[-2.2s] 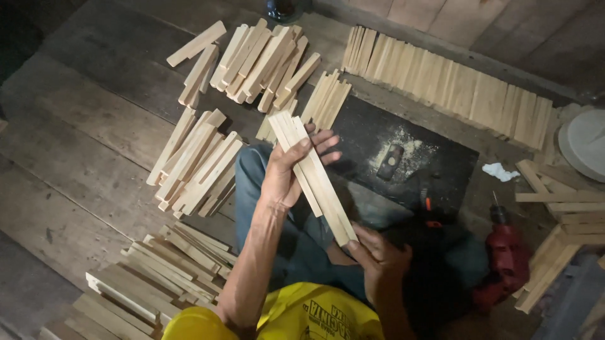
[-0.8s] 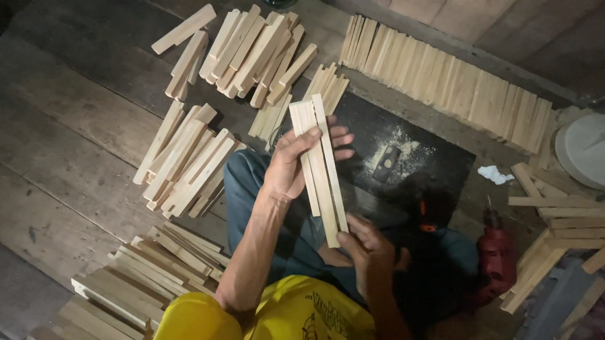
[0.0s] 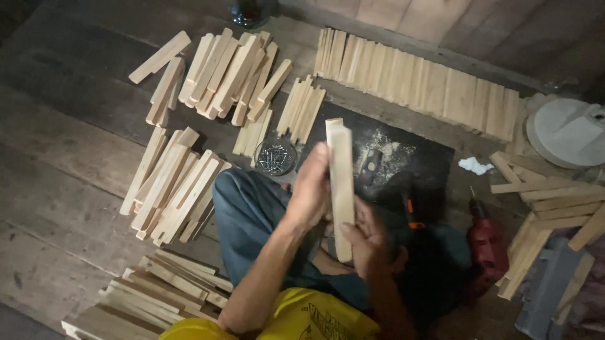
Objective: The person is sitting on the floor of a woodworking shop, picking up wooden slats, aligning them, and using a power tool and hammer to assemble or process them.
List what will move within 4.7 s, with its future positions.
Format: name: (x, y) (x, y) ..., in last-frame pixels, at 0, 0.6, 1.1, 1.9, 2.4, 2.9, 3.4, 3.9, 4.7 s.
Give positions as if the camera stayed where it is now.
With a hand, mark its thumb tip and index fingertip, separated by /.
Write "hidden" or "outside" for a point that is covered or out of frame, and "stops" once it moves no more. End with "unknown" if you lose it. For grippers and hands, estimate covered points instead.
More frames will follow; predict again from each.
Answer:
hinged bundle of wooden slats: (340, 189) (356, 188) (355, 190) (354, 195) (356, 198) (358, 228) (356, 219) (355, 228) (352, 202)
red electric drill: (486, 246) (486, 246) (486, 246) (486, 246) (486, 246) (486, 246) (486, 246) (486, 246) (499, 262)
left hand: (328, 153)/(342, 149) (354, 154)/(362, 147) (355, 154)/(363, 149) (348, 158)/(358, 150) (353, 165)/(362, 165) (342, 175)/(370, 177) (367, 193)/(364, 194) (364, 195)/(360, 204) (365, 183)/(351, 195)
right hand: (343, 230)/(346, 197) (347, 214)/(350, 198) (347, 215)/(348, 199) (347, 216)/(345, 201) (356, 199)/(359, 209) (377, 173)/(376, 172) (377, 180)/(392, 174) (377, 187)/(380, 181) (501, 289)/(499, 294)

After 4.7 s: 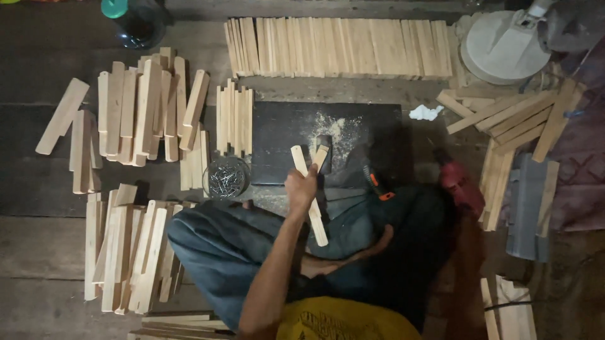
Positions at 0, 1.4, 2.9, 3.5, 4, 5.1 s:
red electric drill: (460, 189) (361, 163) (351, 149) (342, 147) (343, 155) (348, 142)
right hand: (469, 214)/(469, 216) (365, 176)/(376, 135) (355, 177)/(364, 126) (349, 172)/(356, 128) (341, 170)/(359, 133) (351, 167)/(361, 121)

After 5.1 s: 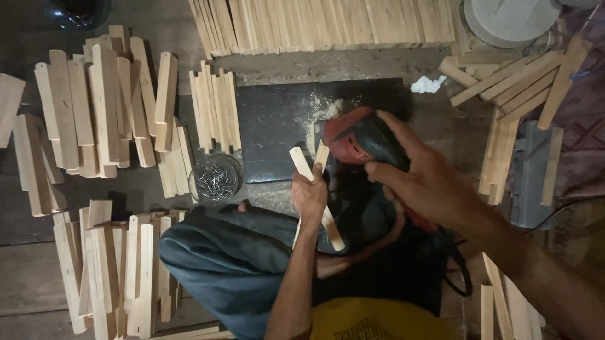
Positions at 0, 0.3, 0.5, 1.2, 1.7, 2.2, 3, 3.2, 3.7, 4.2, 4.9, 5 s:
red electric drill: (371, 146) (370, 147) (368, 148) (365, 150) (360, 151) (360, 149) (375, 153) (374, 153) (373, 154) (364, 160) (418, 148) (434, 146)
right hand: (374, 173)/(378, 115) (374, 175)/(374, 116) (373, 174)/(375, 117) (374, 176)/(375, 117) (367, 178)/(370, 120) (359, 168)/(365, 120) (377, 171)/(383, 119) (375, 172)/(380, 120) (376, 171)/(382, 121) (368, 179)/(375, 128) (434, 169)/(440, 124) (471, 166)/(471, 131)

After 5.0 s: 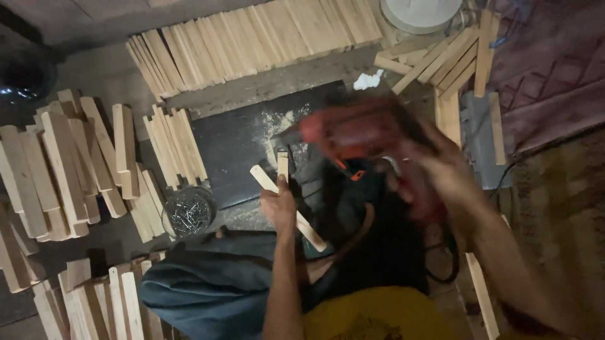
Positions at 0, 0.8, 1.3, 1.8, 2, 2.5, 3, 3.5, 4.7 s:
hinged bundle of wooden slats: (286, 205) (282, 200) (280, 193) (282, 192) (283, 193) stops
red electric drill: (369, 135) (416, 145) (413, 153) stops
small metal nail: hidden hidden hidden hidden hidden (242, 154) (277, 150) (275, 152) (274, 154)
left hand: (282, 175)/(280, 195) (275, 175)/(274, 191) (278, 166)/(271, 181) (281, 163)/(271, 177) (282, 168)/(279, 184) (271, 177)/(268, 184) (276, 170)/(269, 185) stops
right hand: (404, 146)/(401, 115) (433, 161)/(420, 150) (187, 219)/(175, 212) (174, 226)/(175, 229) (182, 214)/(183, 215) (238, 154)/(238, 147) (277, 148)/(277, 146) (277, 149)/(278, 148) (275, 169)/(271, 151)

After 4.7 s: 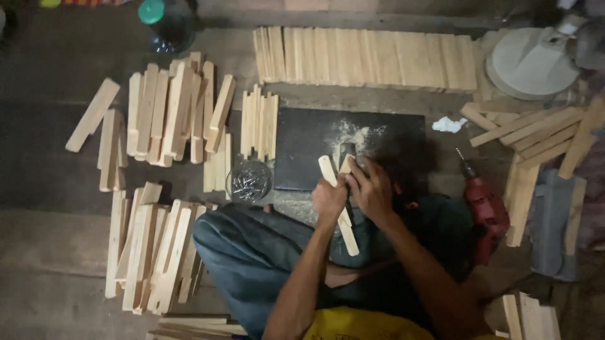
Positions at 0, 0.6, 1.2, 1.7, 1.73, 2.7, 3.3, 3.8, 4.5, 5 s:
hinged bundle of wooden slats: (337, 202) (336, 200) (337, 204) (324, 184) (323, 182) (315, 193) (315, 196) (319, 194) (318, 193) (335, 179)
claw hammer with orange and black handle: (399, 188) (383, 165) (363, 179) (363, 199) (362, 197) (363, 175) (391, 173) (414, 171) (385, 166) (387, 179)
left hand: (341, 173)/(331, 186) (343, 172)/(332, 188) (345, 174)/(335, 192) (320, 194)/(326, 195) (321, 194)/(326, 193) (310, 197)/(309, 192) (310, 197)/(308, 193) (312, 195)/(310, 191) (313, 196)/(310, 191) (357, 196)/(345, 186)
right hand: (345, 173)/(348, 156) (381, 181)/(389, 168) (358, 186)/(365, 180) (364, 208)/(359, 220) (364, 206)/(358, 217) (363, 200)/(371, 190) (387, 171)/(376, 181) (406, 185)/(389, 183) (373, 176)/(379, 186) (377, 189)/(384, 180)

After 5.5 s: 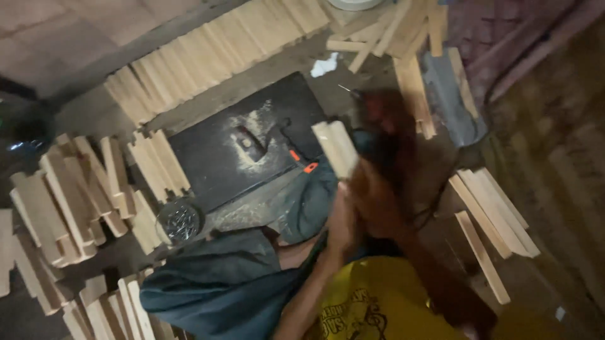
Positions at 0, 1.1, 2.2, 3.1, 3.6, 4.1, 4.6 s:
hinged bundle of wooden slats: (340, 159) hidden hidden (496, 223) stops
joined pair of wooden slats: hidden (136, 338) (123, 281) (222, 252) (234, 242) (241, 240) (234, 220)
single wooden slat: hidden hidden hidden (420, 105) (427, 105) (431, 113) (342, 114)
left hand: (358, 196)/(360, 193) (159, 334)/outside (156, 295)/(145, 278) (224, 264)/(227, 255) (228, 254)/(237, 245) (240, 251)/(244, 244) (253, 233)/(242, 227)
right hand: (351, 188)/(353, 170) (394, 210)/(393, 201) (392, 226)/(391, 214) (425, 141)/(434, 131) (434, 136)/(440, 137) (437, 151)/(443, 152) (361, 182)/(356, 179)

